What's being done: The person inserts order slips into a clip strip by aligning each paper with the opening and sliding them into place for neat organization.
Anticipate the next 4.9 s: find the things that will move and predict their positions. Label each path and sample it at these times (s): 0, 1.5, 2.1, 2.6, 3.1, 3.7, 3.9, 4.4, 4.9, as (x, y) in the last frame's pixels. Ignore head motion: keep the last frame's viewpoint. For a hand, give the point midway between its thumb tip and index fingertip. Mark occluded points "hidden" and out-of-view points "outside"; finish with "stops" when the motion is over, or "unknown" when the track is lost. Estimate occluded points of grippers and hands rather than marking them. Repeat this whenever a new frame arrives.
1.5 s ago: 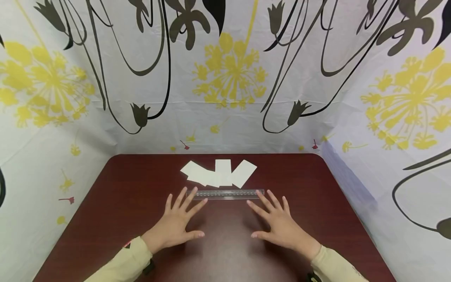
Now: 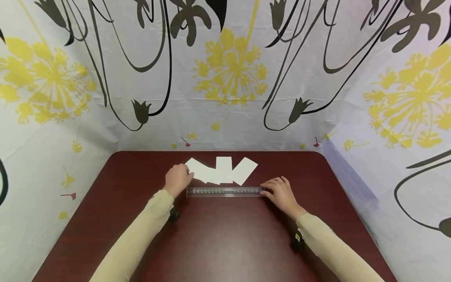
left hand: (193, 177) (207, 166) (208, 165) (208, 165) (209, 166) (208, 166) stops

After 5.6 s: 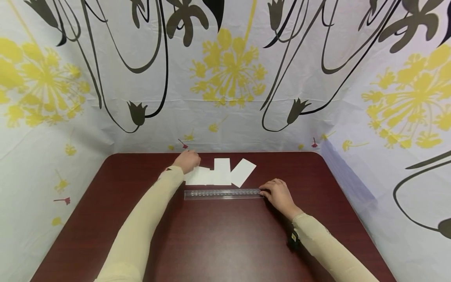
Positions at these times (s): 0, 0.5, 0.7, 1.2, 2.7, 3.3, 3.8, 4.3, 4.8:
white paper order slip: (195, 175) (191, 171) (190, 172) (186, 171) (173, 179) (170, 188) (169, 199) (167, 206) (169, 211)
left hand: (199, 167) (195, 163) (195, 164) (191, 163) (168, 174) (164, 187) (162, 197) (160, 205) (163, 208)

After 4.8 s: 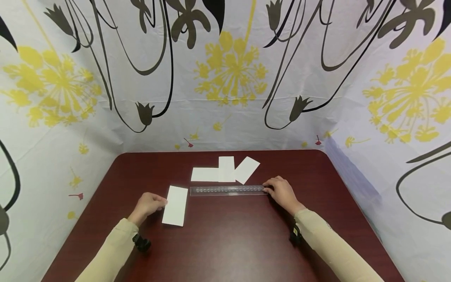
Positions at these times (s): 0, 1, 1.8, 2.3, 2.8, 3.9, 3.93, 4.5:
white paper order slip: (175, 206) (182, 206) (182, 206) (184, 205) stops
left hand: (169, 203) (177, 204) (177, 204) (178, 204) (181, 204) (181, 203) (181, 203) (180, 196)

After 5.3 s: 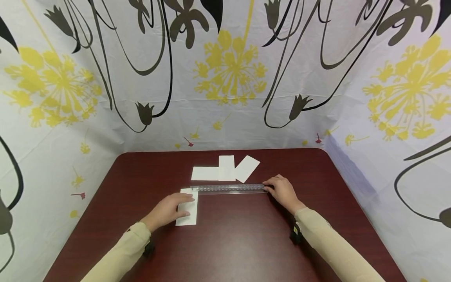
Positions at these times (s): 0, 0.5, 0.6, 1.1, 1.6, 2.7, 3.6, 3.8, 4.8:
white paper order slip: (187, 207) (187, 207) (188, 207) (187, 207) (188, 206) (188, 206) (190, 205) (191, 206) (197, 205)
left hand: (196, 207) (196, 212) (196, 213) (196, 214) (196, 214) (196, 214) (198, 213) (199, 213) (205, 213)

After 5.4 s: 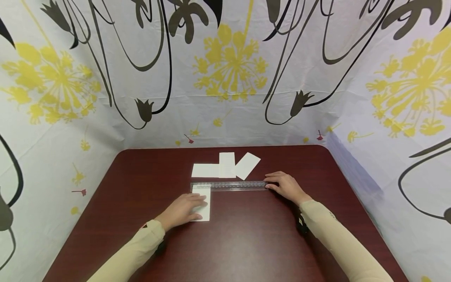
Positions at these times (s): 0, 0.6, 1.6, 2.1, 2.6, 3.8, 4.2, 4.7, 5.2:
white paper order slip: (201, 202) (202, 202) (203, 202) (205, 202) (207, 202) (214, 202) (218, 202) (220, 202) (224, 201)
left hand: (208, 211) (209, 211) (210, 211) (212, 211) (214, 211) (222, 211) (226, 211) (228, 211) (231, 211)

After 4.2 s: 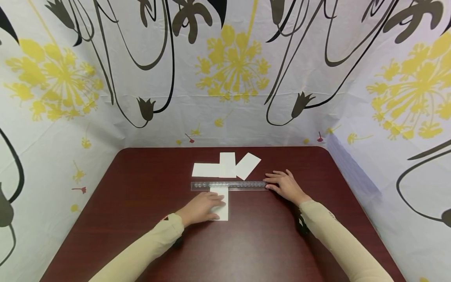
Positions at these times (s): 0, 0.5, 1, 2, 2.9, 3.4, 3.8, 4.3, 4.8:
white paper order slip: (218, 201) (221, 202) (224, 201) hidden (232, 201) (235, 201) (236, 201) (237, 201) (240, 201)

